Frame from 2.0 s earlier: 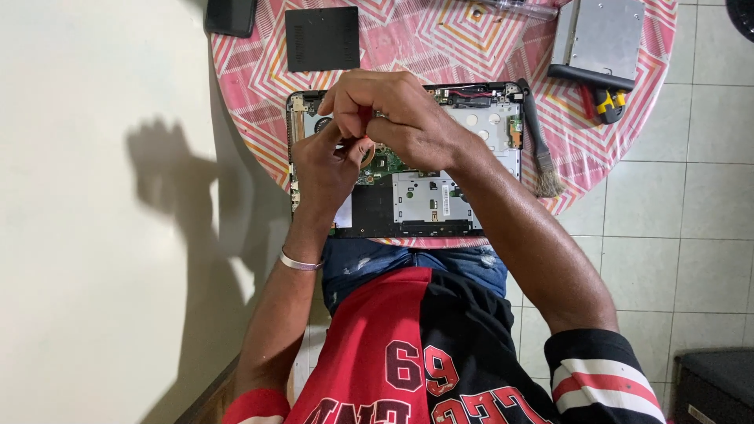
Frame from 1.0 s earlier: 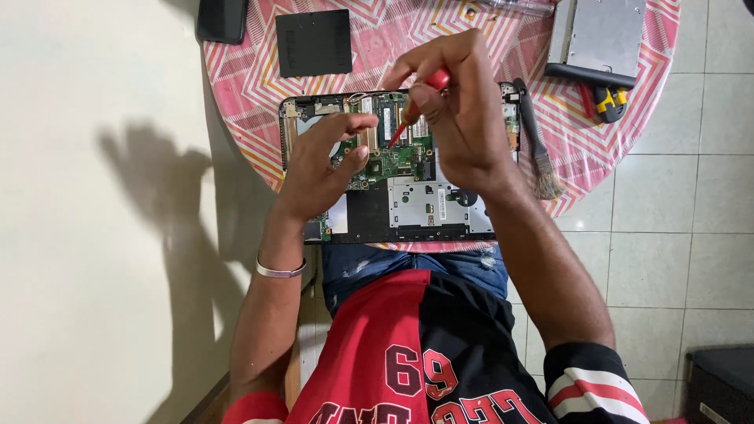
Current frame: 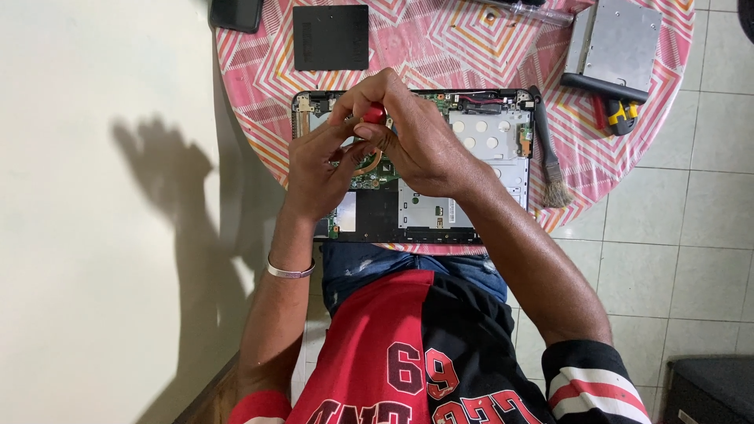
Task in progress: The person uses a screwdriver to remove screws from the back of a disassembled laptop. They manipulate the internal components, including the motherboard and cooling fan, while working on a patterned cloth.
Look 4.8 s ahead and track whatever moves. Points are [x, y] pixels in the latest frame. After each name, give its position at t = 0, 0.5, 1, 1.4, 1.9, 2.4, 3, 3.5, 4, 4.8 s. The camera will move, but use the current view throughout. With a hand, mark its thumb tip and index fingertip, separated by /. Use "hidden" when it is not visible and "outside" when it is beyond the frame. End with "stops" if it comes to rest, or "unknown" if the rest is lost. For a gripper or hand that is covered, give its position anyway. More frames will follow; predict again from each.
red and amber screwdriver: [370, 125] [367, 124] [367, 124] [364, 127] [354, 125] [369, 143] [355, 128] [369, 130] [353, 133] [362, 121]
left hand: [368, 140]/[371, 118] [365, 141]/[367, 114] [369, 141]/[364, 115] [366, 142]/[366, 119] [367, 136]/[355, 116] [396, 151]/[362, 70] [400, 116]/[354, 128] [402, 127]/[372, 112] [390, 128]/[376, 102] [398, 130]/[358, 110]
right hand: [359, 122]/[356, 116] [357, 122]/[350, 115] [355, 122]/[350, 117] [354, 128]/[343, 120] [367, 134]/[347, 82] [368, 146]/[361, 150] [369, 138]/[360, 117] [370, 143]/[364, 116] [362, 141]/[356, 115] [359, 137]/[357, 121]

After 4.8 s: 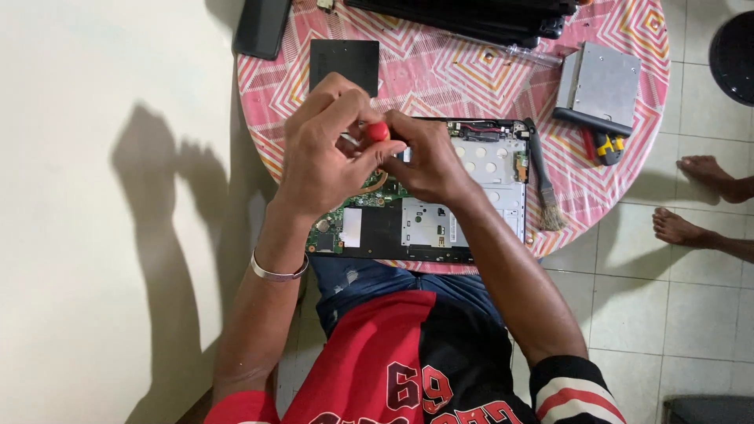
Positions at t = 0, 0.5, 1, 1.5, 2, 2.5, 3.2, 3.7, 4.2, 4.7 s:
left hand: [411, 145]/[375, 125] [417, 131]/[358, 133] [409, 127]/[360, 136] [412, 131]/[353, 137] [383, 162]/[381, 122] [379, 157]/[363, 140] [381, 153]/[386, 138] [382, 161]/[382, 143] [370, 157]/[371, 141] [376, 163]/[386, 144]
right hand: [370, 154]/[370, 139] [369, 153]/[372, 135] [368, 153]/[369, 134] [367, 166]/[387, 100] [377, 134]/[392, 126] [354, 152]/[360, 139] [370, 128]/[366, 125] [362, 147]/[358, 133] [358, 133]/[367, 121] [370, 146]/[367, 135]

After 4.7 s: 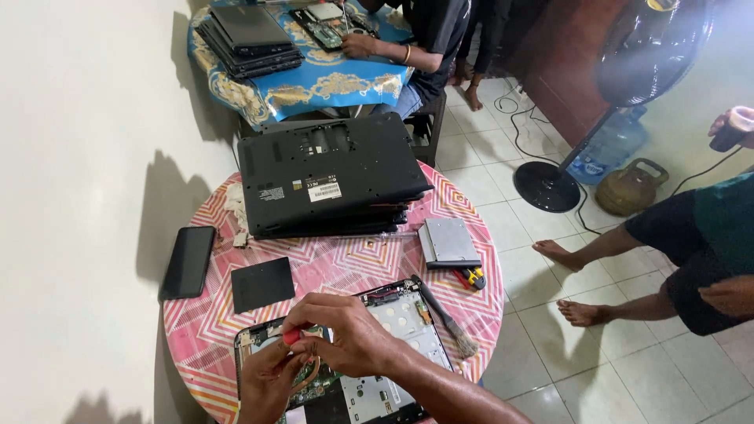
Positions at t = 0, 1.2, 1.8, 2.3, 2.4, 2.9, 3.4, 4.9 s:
red and amber screwdriver: [295, 344] [290, 337] [287, 338] [297, 328] [303, 328] [376, 320] [383, 314] [382, 325]
left hand: [305, 352]/[310, 333] [305, 345]/[301, 338] [303, 344]/[302, 342] [307, 347]/[301, 331] [310, 356]/[303, 346] [307, 363]/[306, 360] [304, 364]/[301, 365] unknown
right hand: [290, 341]/[286, 333] [274, 339]/[275, 323] [277, 332]/[264, 317] [285, 327]/[273, 310] [300, 316]/[288, 307] [400, 285]/[401, 279] [410, 301]/[424, 285] [397, 338]/[403, 339]

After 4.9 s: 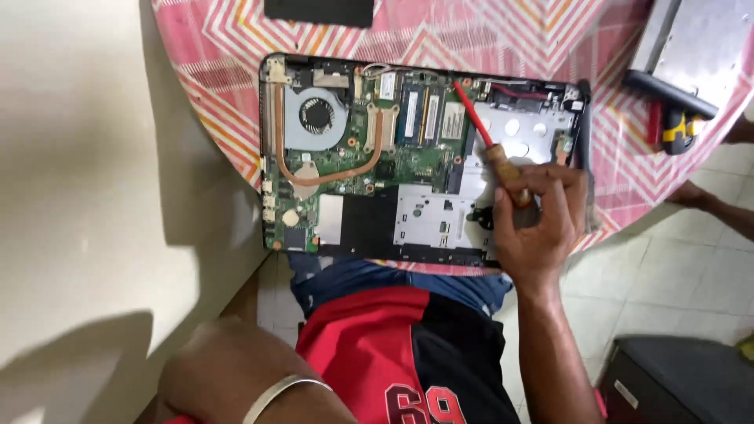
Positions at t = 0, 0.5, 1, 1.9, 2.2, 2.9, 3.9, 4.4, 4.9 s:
red and amber screwdriver: [494, 151] [495, 151] [493, 149] [496, 152] [498, 153] [494, 153] [494, 152] [530, 169] [565, 197]
right hand: [508, 182]/[515, 187] [503, 182]/[512, 189] [503, 181]/[512, 190] [497, 185]/[513, 185] [499, 189]/[516, 184] [498, 190]/[512, 184] [501, 183]/[516, 156] [574, 196]/[590, 176] [641, 229]/[638, 216]

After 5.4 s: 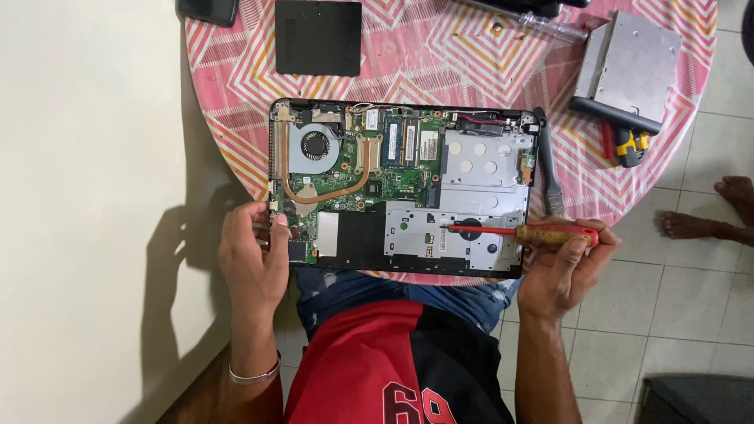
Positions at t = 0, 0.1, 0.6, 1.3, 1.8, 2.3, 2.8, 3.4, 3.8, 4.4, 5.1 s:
red and amber screwdriver: [521, 233] [518, 234] [505, 246] [501, 235] [496, 234] [493, 227] [494, 226] [494, 229] [495, 230] [497, 230] [472, 161]
left hand: [278, 218]/[268, 209] [282, 214]/[264, 202] [284, 214]/[262, 196] [299, 201]/[268, 170] [306, 213]/[259, 175] [302, 219]/[276, 184] [307, 213]/[293, 216] [304, 205]/[286, 188] [332, 197]/[332, 184] [348, 200]/[340, 185] [446, 175]/[458, 172]
right hand: [584, 240]/[584, 230] [590, 248]/[585, 230] [572, 246]/[564, 236] [561, 229]/[558, 218] [508, 226]/[556, 199] [505, 213]/[548, 187] [509, 213]/[553, 187] [510, 214]/[559, 187] [513, 218]/[559, 189] [520, 220]/[563, 190] [465, 165]/[491, 111]

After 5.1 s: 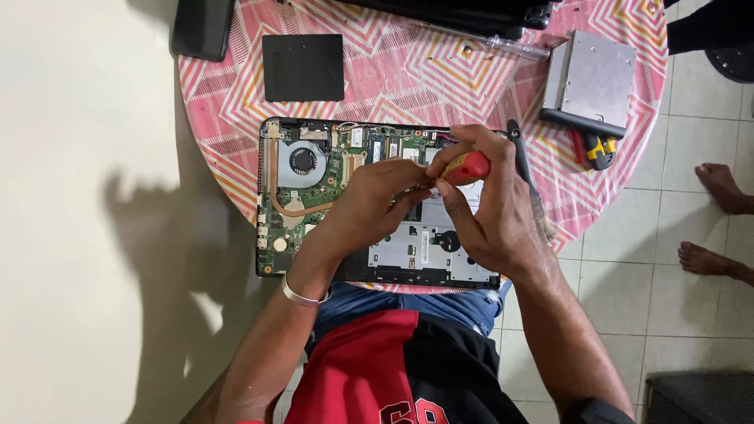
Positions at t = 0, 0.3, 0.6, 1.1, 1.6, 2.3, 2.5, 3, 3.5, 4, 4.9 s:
left hand: [427, 190]/[438, 186] [425, 186]/[434, 184] [426, 186]/[434, 187] [429, 189]/[438, 175] [451, 201]/[444, 185] [451, 184]/[434, 167] [451, 185]/[446, 162] [444, 180]/[441, 164] [436, 182]/[431, 153] [448, 182]/[446, 148] [416, 205]/[415, 185]
right hand: [441, 179]/[459, 130] [436, 179]/[448, 137] [436, 177]/[446, 138] [453, 166]/[443, 149] [443, 189]/[431, 175] [434, 189]/[451, 134] [449, 188]/[425, 163] [437, 205]/[439, 139] [441, 176]/[438, 145] [451, 188]/[440, 146] [449, 190]/[448, 152]

